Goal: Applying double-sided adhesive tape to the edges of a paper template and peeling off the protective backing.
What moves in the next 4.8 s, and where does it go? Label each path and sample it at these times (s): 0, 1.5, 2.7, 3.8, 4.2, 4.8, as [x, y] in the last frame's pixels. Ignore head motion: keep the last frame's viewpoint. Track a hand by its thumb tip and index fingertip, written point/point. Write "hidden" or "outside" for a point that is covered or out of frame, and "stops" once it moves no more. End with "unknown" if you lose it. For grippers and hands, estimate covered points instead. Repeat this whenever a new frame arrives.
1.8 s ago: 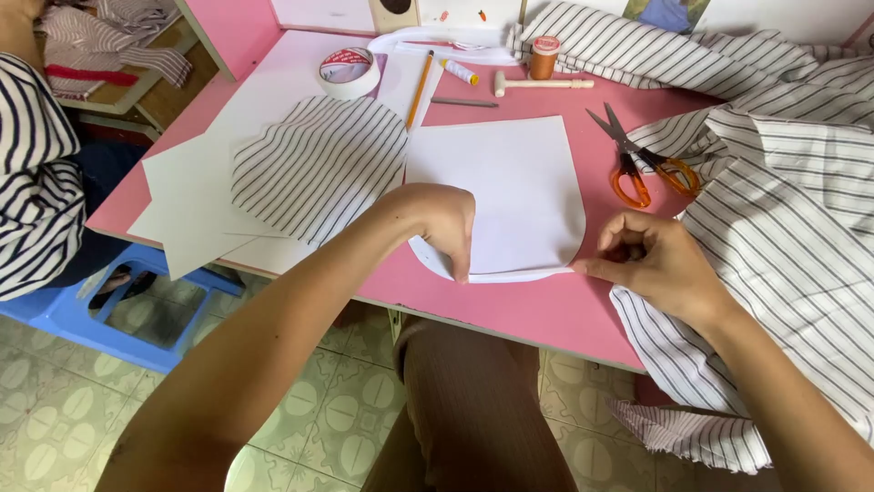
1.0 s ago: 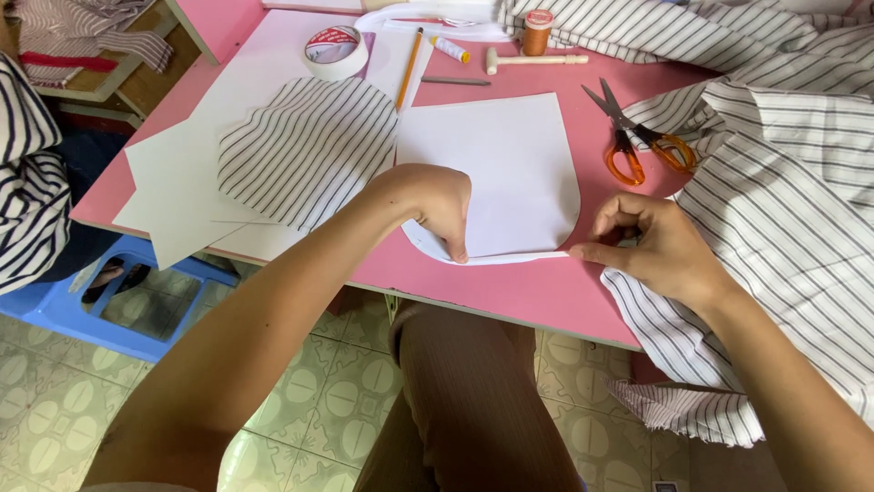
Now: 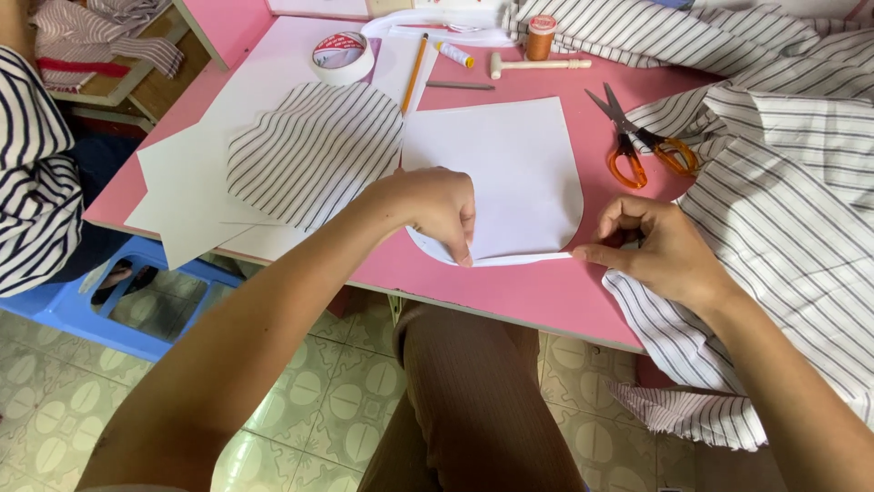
long strip of white double-sided tape: [497, 261] [512, 259] [517, 262] [524, 262] stops
left hand: [465, 268]/[458, 254] [497, 263]/[494, 249] [512, 261]/[500, 248] [532, 258]/[537, 254] stops
right hand: [581, 254]/[607, 243] [586, 247]/[602, 240] [575, 240]/[590, 225] [579, 235]/[590, 221] [585, 227]/[596, 213] [585, 233]/[600, 215]

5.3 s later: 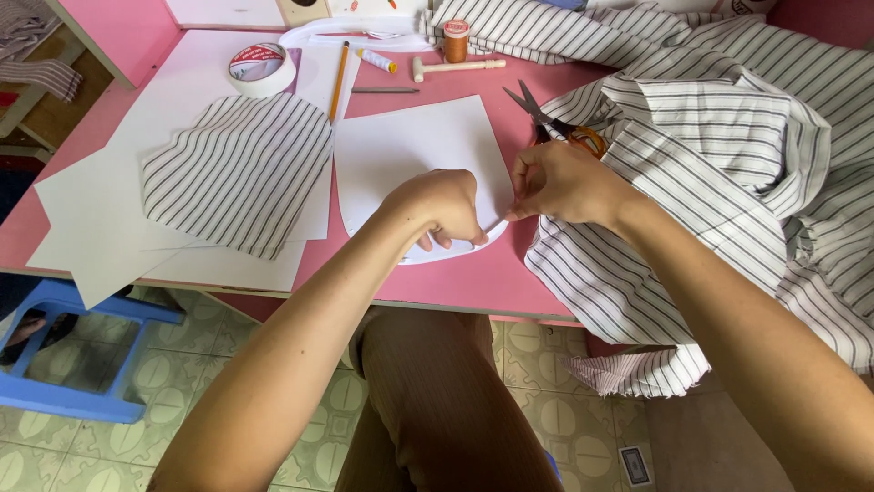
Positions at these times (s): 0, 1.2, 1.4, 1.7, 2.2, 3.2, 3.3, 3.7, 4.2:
left hand: [474, 240]/[462, 233] [467, 246]/[477, 228] [457, 251]/[472, 236] [462, 250]/[476, 241] [468, 248]/[474, 246] [474, 254]/[475, 240] [476, 254]/[477, 240] [481, 242]/[466, 232] [489, 243]/[464, 236]
right hand: [510, 220]/[518, 202] [519, 215]/[536, 199] [517, 224]/[532, 209] [518, 242]/[542, 223] [529, 232]/[550, 217] [514, 222]/[526, 204] stops

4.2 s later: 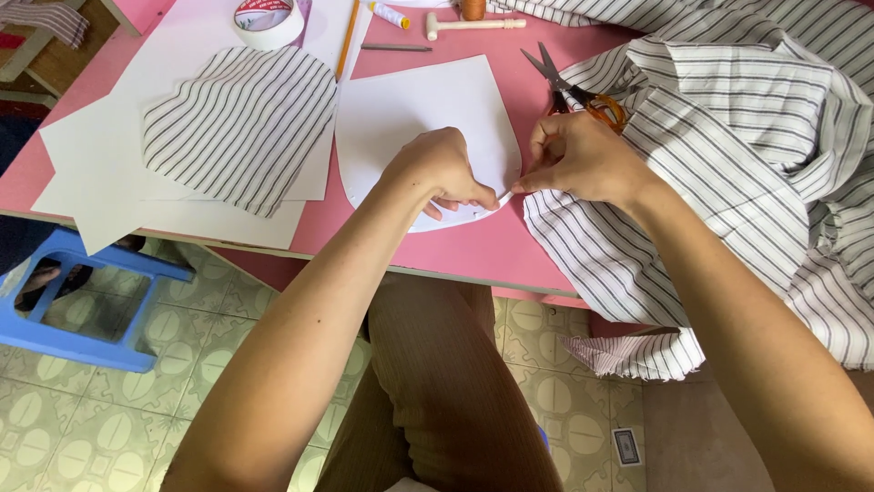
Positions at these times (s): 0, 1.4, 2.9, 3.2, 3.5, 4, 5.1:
white paper template with rounded end: [426, 133] [425, 130] [424, 111] [423, 113] [421, 115] [430, 117] [432, 115]
long strip of white double-sided tape: [472, 219] [477, 213] [487, 186] [487, 188] [485, 190] [492, 190] [494, 190]
left hand: [491, 210]/[467, 202] [500, 193]/[471, 199] [506, 160]/[513, 156] [515, 159]/[509, 158] [519, 160]/[515, 159] [523, 164]/[519, 161] [525, 164]/[520, 158]
right hand: [522, 191]/[532, 172] [515, 177]/[527, 164] [555, 117]/[561, 99] [540, 121]/[545, 98] [540, 172]/[540, 164] [528, 186]/[525, 178] [528, 185]/[527, 180]

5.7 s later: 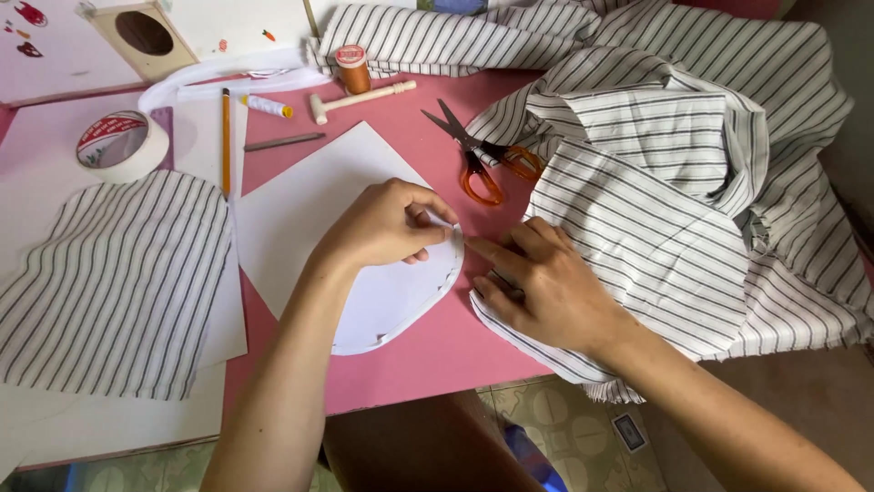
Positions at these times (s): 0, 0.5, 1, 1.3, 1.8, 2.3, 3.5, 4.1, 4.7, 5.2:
white paper template with rounded end: [347, 234] [350, 230] [354, 228] [356, 228] [354, 227] [353, 225] [361, 228] [370, 243] stops
orange-handled scissors: [477, 150] [472, 152] [462, 144] [525, 186] [585, 239] [556, 245] [525, 210] [508, 196] stops
small white tape scrap: hidden hidden hidden hidden [409, 220] [406, 220] [429, 189] [408, 115] [450, 39] outside
left hand: [440, 233]/[450, 226] [449, 254]/[453, 240] [438, 248]/[444, 242] [440, 256]/[444, 247] [446, 237]/[448, 243] [446, 239]/[446, 243] [449, 245]/[435, 193] [389, 131]/[400, 111] [385, 128]/[385, 90] [392, 141]/[407, 117]
right hand: [477, 286]/[471, 252] [484, 180]/[482, 159] [462, 173]/[470, 126] [540, 219]/[497, 181] [608, 261]/[573, 245] [588, 257]/[593, 280] [523, 233]/[523, 211] [433, 98]/[409, 116] [472, 38]/[459, 46] outside

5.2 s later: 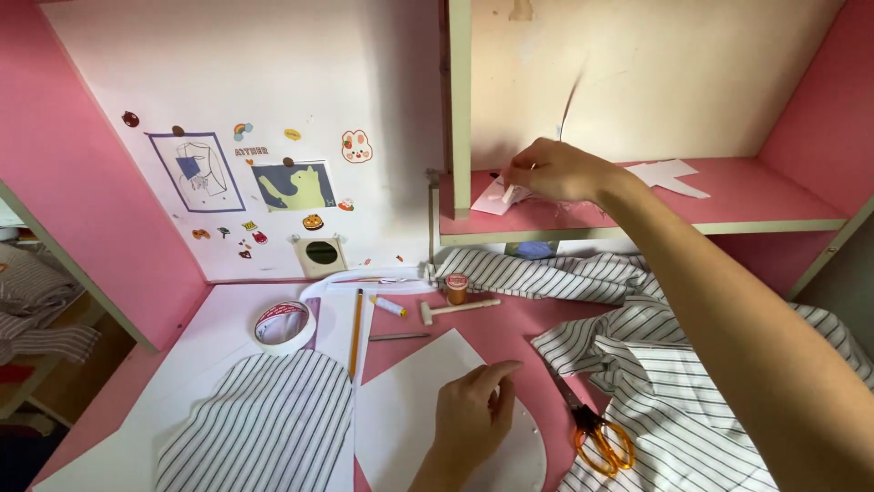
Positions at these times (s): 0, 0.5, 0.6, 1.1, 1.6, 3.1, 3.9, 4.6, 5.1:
white paper template with rounded end: [440, 421] [440, 421] [440, 421] [440, 421] [447, 444] [463, 486] [469, 478] outside outside
left hand: [508, 381]/[520, 366] [506, 389]/[526, 381] [504, 385]/[521, 377] [450, 355]/[455, 340] [467, 397]/[424, 367] [526, 381]/[531, 366] [518, 384]/[529, 372] [508, 387]/[522, 380] [508, 392]/[523, 384]
right hand: [505, 172]/[516, 201] [504, 200]/[502, 198] [506, 196]/[495, 170] [519, 221]/[488, 174] [543, 367]/[531, 354] [521, 389]/[516, 365] [527, 389]/[517, 376] [518, 391]/[507, 381] [518, 397]/[506, 385]

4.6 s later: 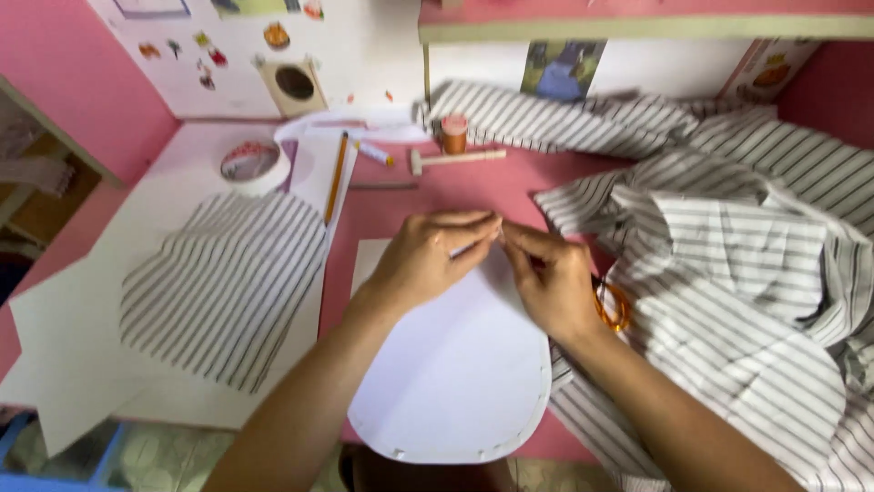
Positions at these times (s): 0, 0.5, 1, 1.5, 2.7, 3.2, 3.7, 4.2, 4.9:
white paper template with rounded end: [451, 348] [464, 369] [462, 372] [457, 374] [463, 334] [489, 287] [492, 266] [480, 281] [466, 366]
long strip of white double-sided tape: [483, 458] [514, 476] [518, 482] [513, 483] [500, 458] [517, 410] [496, 385] [492, 412] hidden
thin white tape backing strip: hidden hidden hidden hidden [474, 204] [340, 152] [246, 150] [352, 179] [348, 266]
left hand: [488, 232]/[505, 223] [487, 238]/[506, 229] [484, 233]/[503, 227] [482, 233]/[501, 224] [459, 209]/[462, 201] [282, 149]/[284, 151] [205, 142]/[208, 142] [400, 189]/[402, 180] [485, 239]/[492, 227]
right hand: [501, 239]/[488, 226] [500, 247]/[487, 233] [500, 244]/[487, 233] [499, 247]/[487, 235] [526, 215]/[521, 203] [583, 184]/[590, 180] [600, 181]/[604, 178] [608, 160]/[640, 139] [500, 259]/[500, 239]

